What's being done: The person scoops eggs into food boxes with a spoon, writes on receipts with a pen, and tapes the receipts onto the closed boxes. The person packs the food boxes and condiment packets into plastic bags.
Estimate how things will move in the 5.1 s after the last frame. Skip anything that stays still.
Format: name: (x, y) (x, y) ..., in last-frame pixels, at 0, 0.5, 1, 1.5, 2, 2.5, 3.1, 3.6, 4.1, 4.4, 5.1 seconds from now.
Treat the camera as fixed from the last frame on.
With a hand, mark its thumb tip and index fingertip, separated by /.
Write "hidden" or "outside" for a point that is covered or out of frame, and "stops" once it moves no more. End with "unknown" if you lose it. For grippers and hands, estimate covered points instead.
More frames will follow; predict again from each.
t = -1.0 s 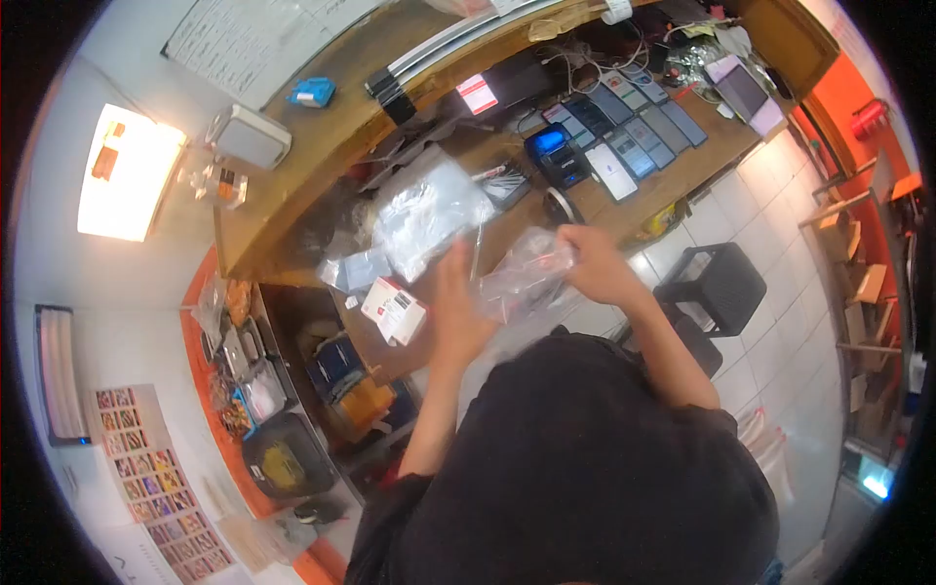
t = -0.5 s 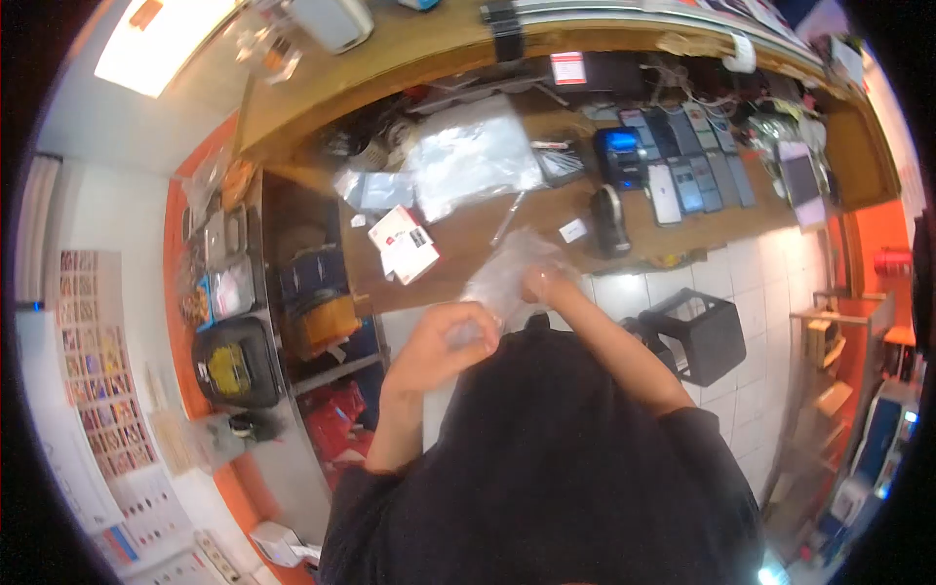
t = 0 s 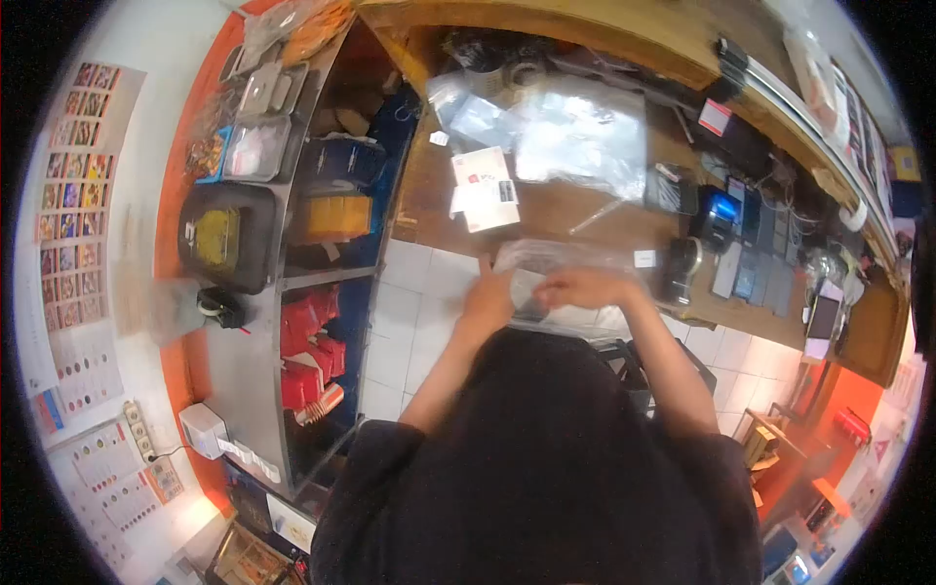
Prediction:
clear plastic bag: (567, 281) (557, 260) (570, 219) (507, 192) (491, 175) (484, 168) (493, 161) (500, 184) (503, 181) (511, 214) (535, 213)
red and white food box with receipt: (486, 189) (477, 180) (513, 200) (509, 220) (503, 185) (496, 161) (496, 161) (500, 200) (518, 185) (516, 221) (545, 216)
left hand: (502, 296)/(507, 274) (492, 289)/(506, 252) (489, 236)/(513, 194) (456, 195)/(480, 143) (434, 185)/(457, 144) (432, 175)/(454, 138) (447, 167)/(470, 129) (442, 169)/(466, 128) (428, 192)/(435, 116) (502, 221)/(492, 154) (547, 231)/(550, 202)
right hand: (551, 289)/(550, 280) (453, 192)/(484, 142) (511, 237)/(553, 163) (506, 227)/(509, 193) (501, 199)/(499, 173) (599, 94)/(609, 85) (638, 100)/(643, 98) (525, 223)/(528, 208) (589, 213)/(580, 178) (503, 246)/(525, 207) (617, 194)/(616, 186)

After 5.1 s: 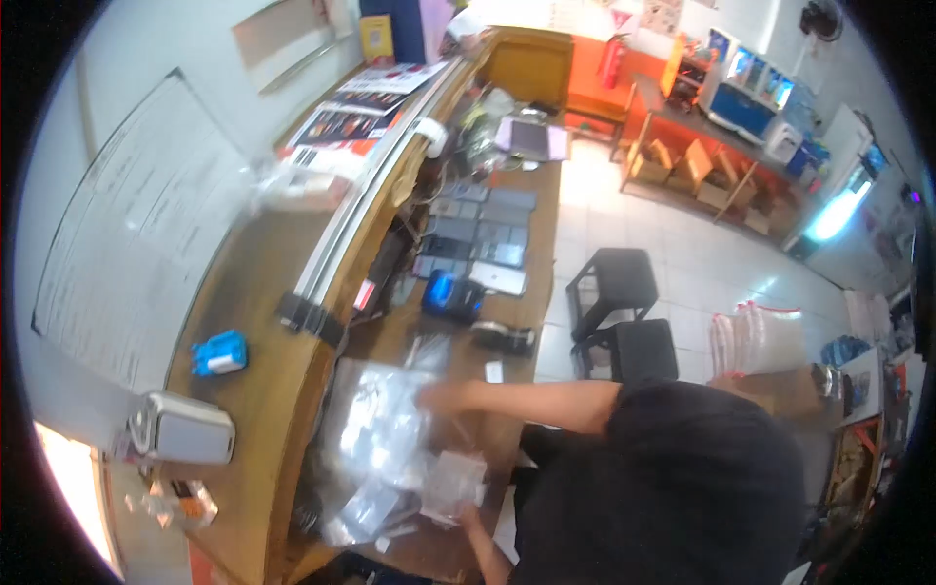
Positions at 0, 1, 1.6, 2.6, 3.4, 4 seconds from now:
clear plastic bag: (453, 486) (470, 428) (468, 443) (474, 450) stops
red and white food box with receipt: (456, 480) (474, 425) (478, 434) (484, 441) stops
left hand: (470, 477)/(443, 472) (463, 441)/(441, 430) (470, 456)/(444, 449) (470, 470)/(462, 465) stops
right hand: (434, 413)/(426, 412) (461, 367)/(459, 365) (463, 441)/(463, 437) (462, 461)/(456, 446) (476, 465)/(470, 454) (481, 474)/(477, 467)

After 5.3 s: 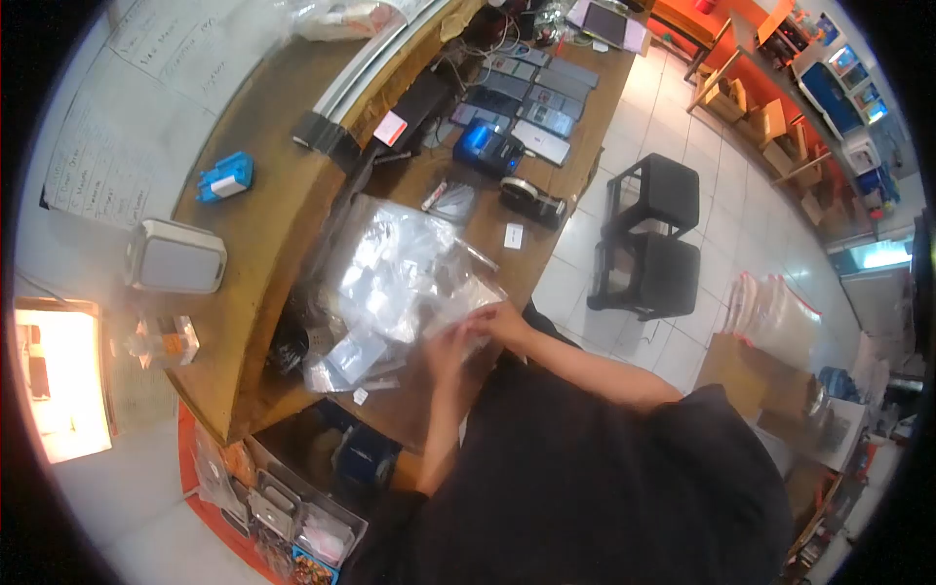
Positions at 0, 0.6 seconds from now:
clear plastic bag: (465, 310) (455, 289)
red and white food box with receipt: (471, 303) (458, 286)
left hand: (462, 328)/(458, 323) (440, 308)/(424, 309)

